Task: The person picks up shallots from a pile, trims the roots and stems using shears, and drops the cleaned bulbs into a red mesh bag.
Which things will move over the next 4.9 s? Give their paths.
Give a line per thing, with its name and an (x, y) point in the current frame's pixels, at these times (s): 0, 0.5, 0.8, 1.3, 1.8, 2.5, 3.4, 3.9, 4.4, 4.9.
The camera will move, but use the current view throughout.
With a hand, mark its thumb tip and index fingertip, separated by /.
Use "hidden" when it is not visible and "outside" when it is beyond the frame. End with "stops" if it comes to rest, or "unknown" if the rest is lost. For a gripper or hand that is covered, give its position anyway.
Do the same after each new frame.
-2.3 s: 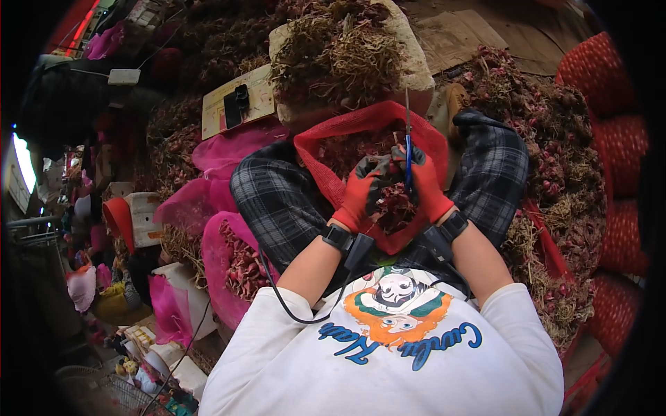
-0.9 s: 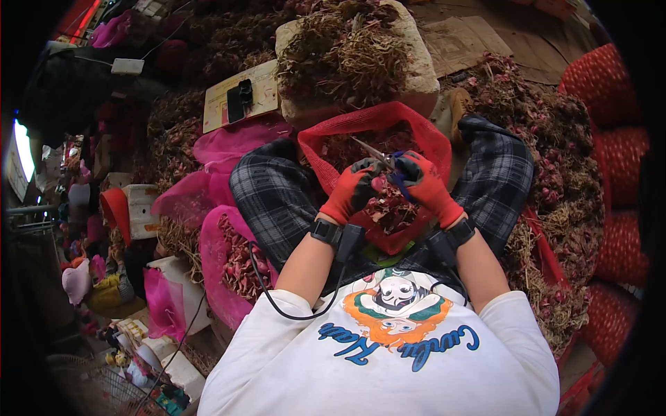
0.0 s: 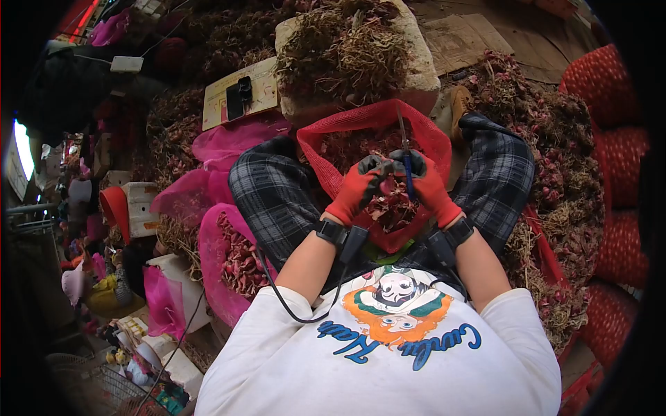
blue-handled shears: (406, 155) (394, 151) (398, 153) (400, 146) (398, 148) (420, 138) (396, 152) (403, 150) stops
small handful of red shallots: (386, 179) (385, 182) (386, 184) (387, 184) (371, 172) (370, 166) (381, 170) (378, 172) (372, 166) (379, 168)
left hand: (384, 165)/(390, 169) (379, 160)/(391, 164) (376, 160)/(388, 166) (375, 156)/(386, 166) (365, 150)/(377, 160) (373, 160)/(377, 159) (383, 176)/(383, 158) (380, 170)/(383, 164) (375, 164)/(382, 154) (375, 170)/(384, 160)
right hand: (395, 173)/(394, 158) (387, 171)/(390, 160) (385, 174)/(388, 162) (390, 167)/(384, 162) (389, 173)/(384, 166) (406, 155)/(402, 147) (393, 167)/(393, 162) (397, 162)/(397, 156) (404, 157)/(404, 146) (396, 165)/(396, 156)

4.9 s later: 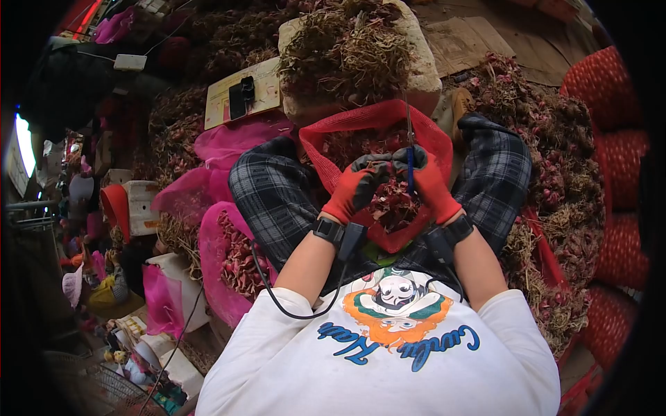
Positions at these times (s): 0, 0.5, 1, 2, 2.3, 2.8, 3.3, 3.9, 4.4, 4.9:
blue-handled shears: (410, 148) (399, 149) (398, 157) (400, 163) (394, 165) (392, 168) (398, 164) (418, 154) (416, 151) (406, 152)
small handful of red shallots: (381, 167) (377, 168) (362, 152) (358, 145) (357, 148) (361, 145) (365, 138) (391, 163) (388, 159) (391, 164)
left hand: (376, 169)/(385, 159) (375, 162)/(382, 157) (350, 148)/(358, 150) (347, 148)/(346, 145) (349, 149)/(348, 144) (357, 150)/(354, 141) (360, 148)/(354, 134) (382, 166)/(384, 154) (372, 152)/(383, 150) (370, 152)/(393, 149)
right hand: (398, 164)/(397, 155) (392, 165)/(395, 152) (396, 175)/(407, 160) (397, 181)/(409, 167) (390, 185)/(411, 170) (388, 186)/(405, 175) (396, 182)/(400, 175) (400, 170)/(398, 159) (401, 167)/(402, 160) (395, 170)/(398, 152)

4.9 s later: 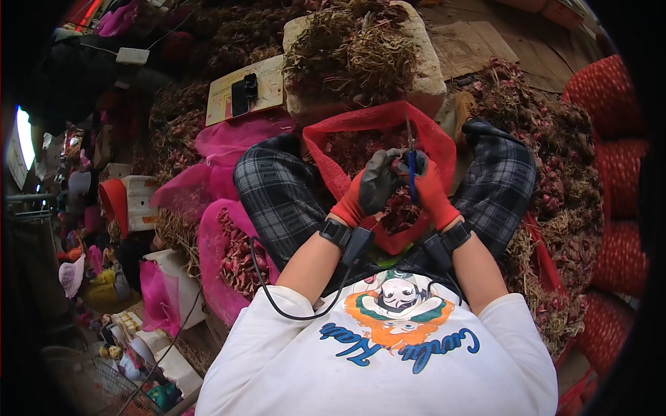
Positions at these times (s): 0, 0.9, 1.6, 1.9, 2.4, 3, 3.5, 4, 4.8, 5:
left hand: (375, 153)/(398, 151) (393, 167)/(402, 168) (386, 164)/(393, 164) (386, 164)/(389, 161) (400, 177)/(402, 173) (401, 189)/(407, 177) (400, 186)/(404, 175) (400, 184)/(402, 178) (395, 165)/(398, 168) (390, 165)/(393, 169)
right hand: (399, 172)/(403, 154) (397, 174)/(400, 161) (401, 169)/(402, 165) (400, 165)/(398, 164) (402, 165)/(400, 160) (398, 178)/(399, 168) (399, 175)/(401, 165) (397, 179)/(400, 170) (405, 168)/(404, 171) (409, 166)/(406, 169)

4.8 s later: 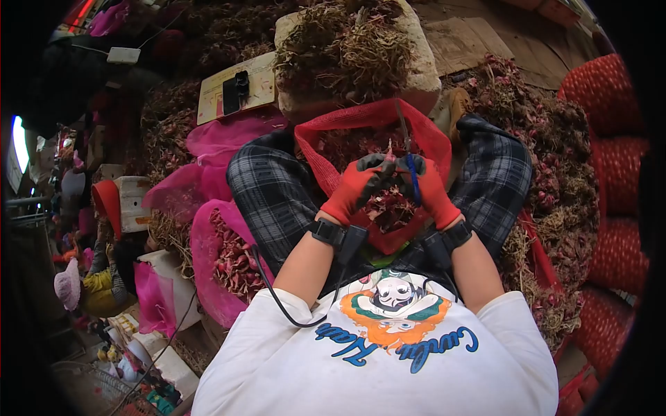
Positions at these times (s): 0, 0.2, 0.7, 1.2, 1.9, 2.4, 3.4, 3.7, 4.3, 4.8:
blue-handled shears: (409, 153) (415, 148) (392, 160) (410, 151) (421, 139) (403, 156) (409, 98) (444, 38) (438, 52) (427, 86)
small handful of red shallots: (390, 159) (391, 158) (386, 169) (393, 170) (385, 178) hidden hidden hidden hidden hidden
bunch of shallots with dry stalks: (375, 55) (375, 55) (375, 55) (375, 55) (375, 55) (375, 55) (376, 52) (397, 54) (404, 63) (388, 61)
left hand: (389, 164)/(392, 167) (384, 164)/(387, 168) (383, 167)/(386, 170) (387, 167)/(393, 170) (388, 179)/(385, 161) (381, 178)/(375, 165) (349, 55)/(335, 38) (373, 45)/(374, 30) (373, 54)/(380, 51) (348, 75)/(340, 47)
right hand: (400, 167)/(398, 169) (403, 165)/(400, 167) (393, 173)/(399, 161) (401, 163)/(404, 159) (408, 152)/(410, 145) (406, 170)/(418, 158) (425, 106)/(429, 96) (426, 49)/(431, 53) (432, 61)/(428, 59) (419, 79)/(415, 80)

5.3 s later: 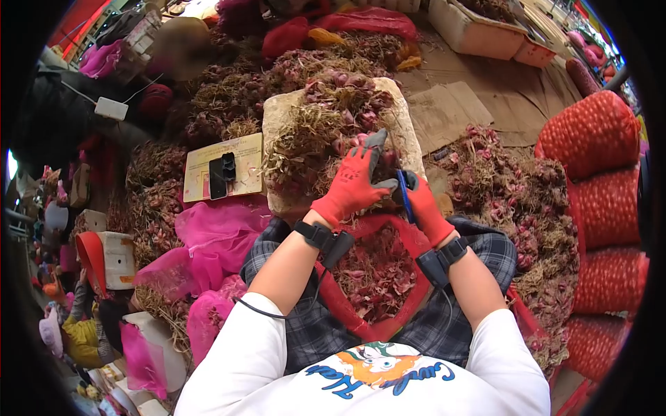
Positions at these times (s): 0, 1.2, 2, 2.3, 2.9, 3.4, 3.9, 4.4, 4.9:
blue-handled shears: (401, 179) (371, 222) (388, 252) (411, 275) (391, 292) (394, 298) (395, 295) (413, 275) (433, 208)
bunch of shallots with dry stalks: (377, 158) (369, 174) stops
single red shallot: hidden (326, 181) (364, 275) (361, 318) (372, 301) (352, 295) (354, 289) (352, 295) hidden
left hand: (387, 176)/(379, 136) (323, 185)/(329, 181) (354, 265)/(368, 282) (357, 311)/(370, 314) (368, 317)/(373, 296) (353, 304)/(356, 293) (353, 302)/(356, 293) (356, 296)/(348, 276) (349, 236)/(350, 224)
right hand: (394, 186)/(395, 179) (373, 234)/(366, 243) (381, 271)/(376, 267) (393, 294)/(384, 290) (384, 304)/(378, 307) (401, 316)/(409, 294) (404, 314)/(411, 291) (414, 291)/(418, 274) (431, 225)/(434, 213)

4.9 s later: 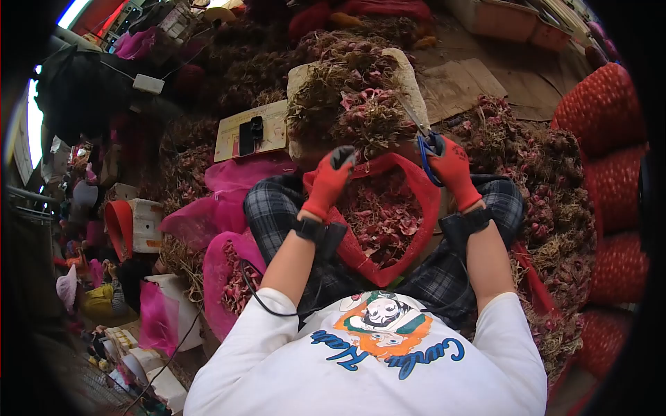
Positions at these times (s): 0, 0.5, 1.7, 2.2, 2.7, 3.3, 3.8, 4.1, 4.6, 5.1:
blue-handled shears: (425, 135) (424, 129) (399, 141) (382, 146) (378, 129) (382, 142) (380, 136) (389, 160) (391, 189) (402, 184)
bunch of shallots with dry stalks: (371, 118) (372, 123) (381, 117) (375, 115) (375, 115) (375, 115) (355, 115) (363, 133) stops
small cluster of red shallots: hidden hidden hidden (350, 115) (347, 117) (353, 110) (315, 108) (353, 183) (372, 221) (370, 222)
left hand: (352, 160)/(353, 152) (351, 149)/(345, 142) (347, 113)/(347, 110) (343, 102)/(348, 105) (340, 106)/(344, 109) (346, 99)/(351, 98) (333, 115)/(340, 110) (338, 180)/(353, 172) (364, 211)/(374, 212) (362, 209)/(372, 209)
right hand: (423, 149)/(427, 141) (421, 146)/(436, 134) (398, 150)/(391, 157) (386, 145)/(374, 163) (382, 133)/(372, 156) (396, 136)/(375, 152) (377, 137)/(375, 162) (384, 177)/(379, 176) (384, 216)/(382, 207) (389, 201)/(387, 199)

